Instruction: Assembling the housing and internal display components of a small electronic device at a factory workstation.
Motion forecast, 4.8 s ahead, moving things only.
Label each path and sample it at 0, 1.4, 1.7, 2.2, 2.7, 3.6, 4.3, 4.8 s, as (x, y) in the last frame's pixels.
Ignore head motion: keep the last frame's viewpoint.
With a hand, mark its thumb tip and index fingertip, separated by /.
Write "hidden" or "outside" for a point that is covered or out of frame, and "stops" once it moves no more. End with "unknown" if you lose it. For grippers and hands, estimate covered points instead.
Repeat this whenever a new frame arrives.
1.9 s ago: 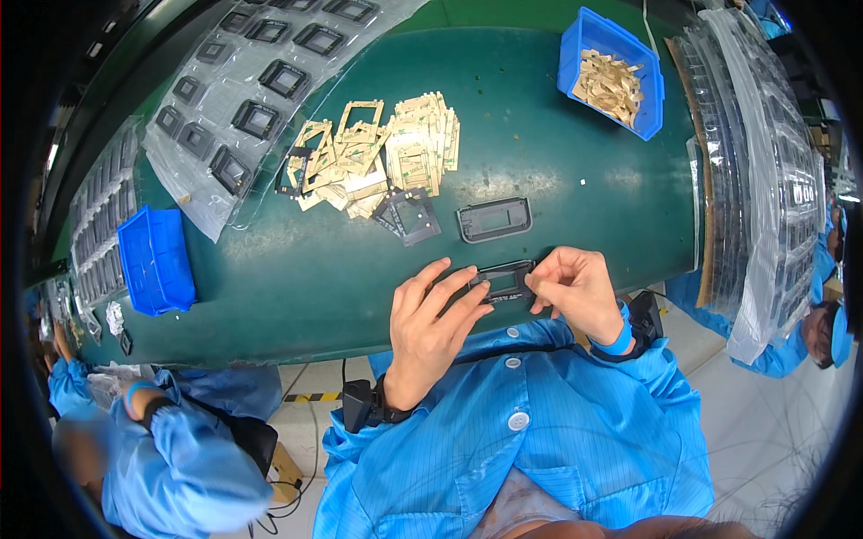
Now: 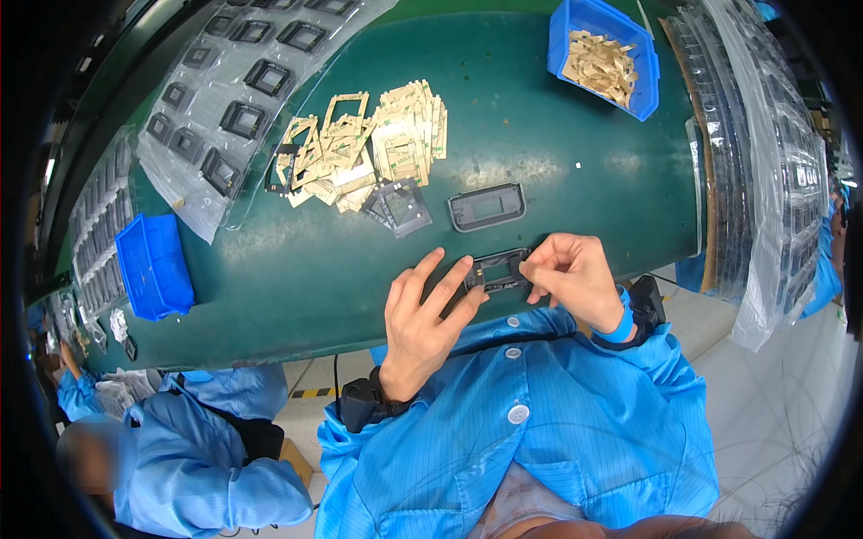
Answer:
left hand: (477, 301)/(477, 291) (481, 299)/(473, 276) (486, 295)/(469, 278) (488, 290)/(470, 277) (500, 290)/(474, 267) (509, 291)/(509, 252) stops

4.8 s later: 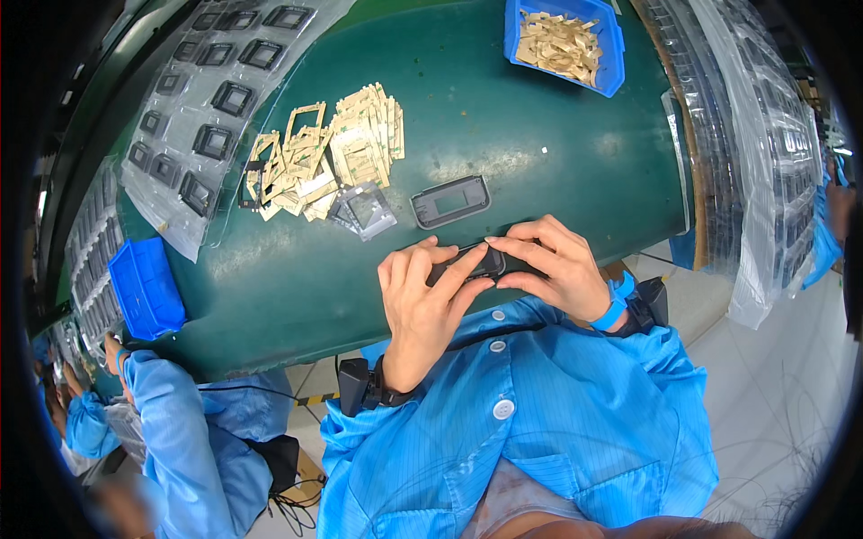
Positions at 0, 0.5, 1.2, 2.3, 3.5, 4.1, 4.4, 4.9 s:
left hand: (485, 283)/(480, 245) (487, 285)/(478, 244) (487, 285)/(466, 239) (464, 290)/(442, 251) (460, 291)/(449, 279) (466, 288)/(442, 277) (480, 287)/(450, 281) (472, 292)/(429, 234)
right hand: (506, 286)/(494, 240) (503, 281)/(492, 239) (502, 278)/(489, 239) (503, 278)/(486, 242) (507, 277)/(495, 226) (517, 271)/(511, 224) (493, 290)/(473, 238) (492, 285)/(466, 251)

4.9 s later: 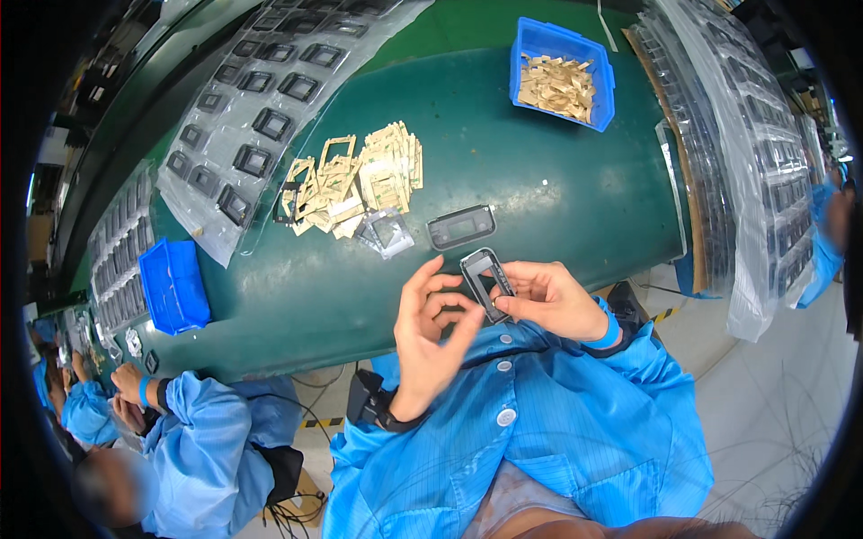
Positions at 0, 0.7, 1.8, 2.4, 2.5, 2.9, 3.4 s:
black plastic device housing with window: (488, 284) (481, 284) (493, 280) (491, 278) (492, 278) (503, 284) (513, 280)
left hand: (479, 309)/(442, 257) (476, 265)/(472, 250) (448, 255)/(461, 248) (451, 267)/(465, 250) (452, 268)/(465, 250) (458, 304)/(454, 278) (491, 314)/(480, 251)
right hand: (497, 304)/(475, 273) (495, 297)/(482, 272) (506, 291)/(484, 274) (504, 292)/(486, 270) (505, 292)/(488, 269) (523, 282)/(512, 252) (524, 303)/(506, 275)

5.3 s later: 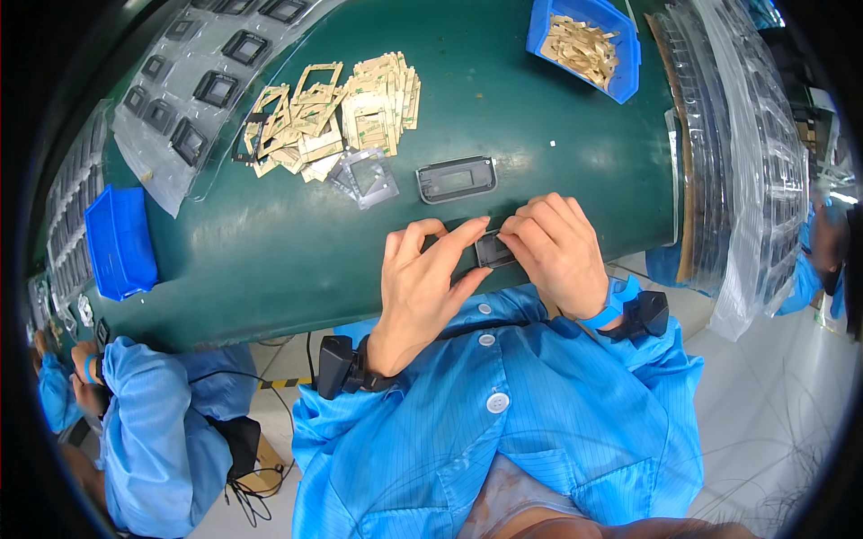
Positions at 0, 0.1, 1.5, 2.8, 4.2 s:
left hand: (481, 271)/(480, 217) (481, 271)/(481, 217) (480, 270)/(481, 229) (479, 272)/(484, 237) (480, 271)/(479, 238)

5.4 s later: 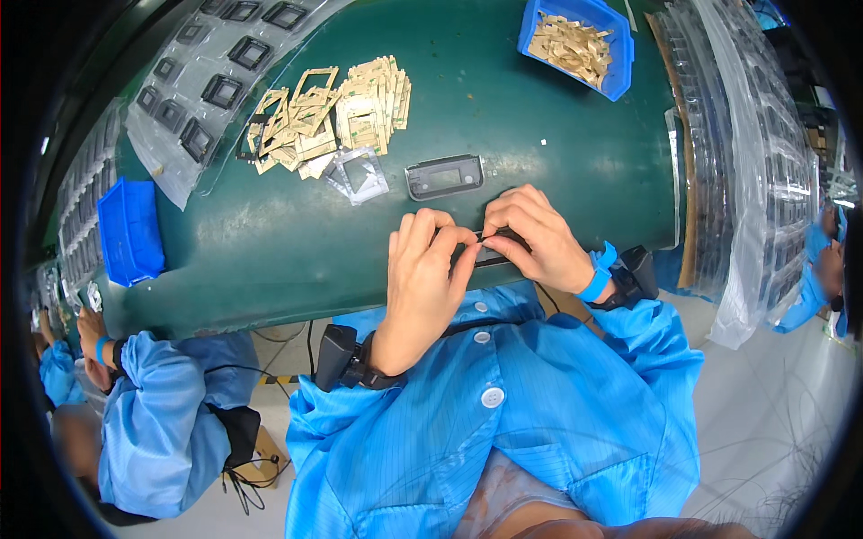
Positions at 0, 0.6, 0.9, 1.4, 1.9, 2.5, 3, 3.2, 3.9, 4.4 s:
black plastic device housing with window: (499, 249) (498, 251) (497, 251) (498, 252) (494, 249) (492, 252) (469, 254) (446, 270) (445, 287) (454, 294)
left hand: (472, 250)/(470, 236) (465, 262)/(470, 241) (467, 274)/(471, 242) (467, 275)/(472, 231) (463, 276)/(463, 240) (472, 276)/(465, 230) (440, 273)/(441, 194) (413, 273)/(436, 210) (404, 285)/(441, 229) (428, 283)/(454, 235)
right hand: (489, 244)/(493, 230) (487, 250)/(489, 234) (487, 248)/(492, 234) (487, 247)/(489, 231) (528, 245)/(531, 227) (488, 244)/(491, 233) (468, 243)/(482, 221) (465, 256)/(472, 242) (459, 279)/(452, 259) (462, 273)/(466, 261)

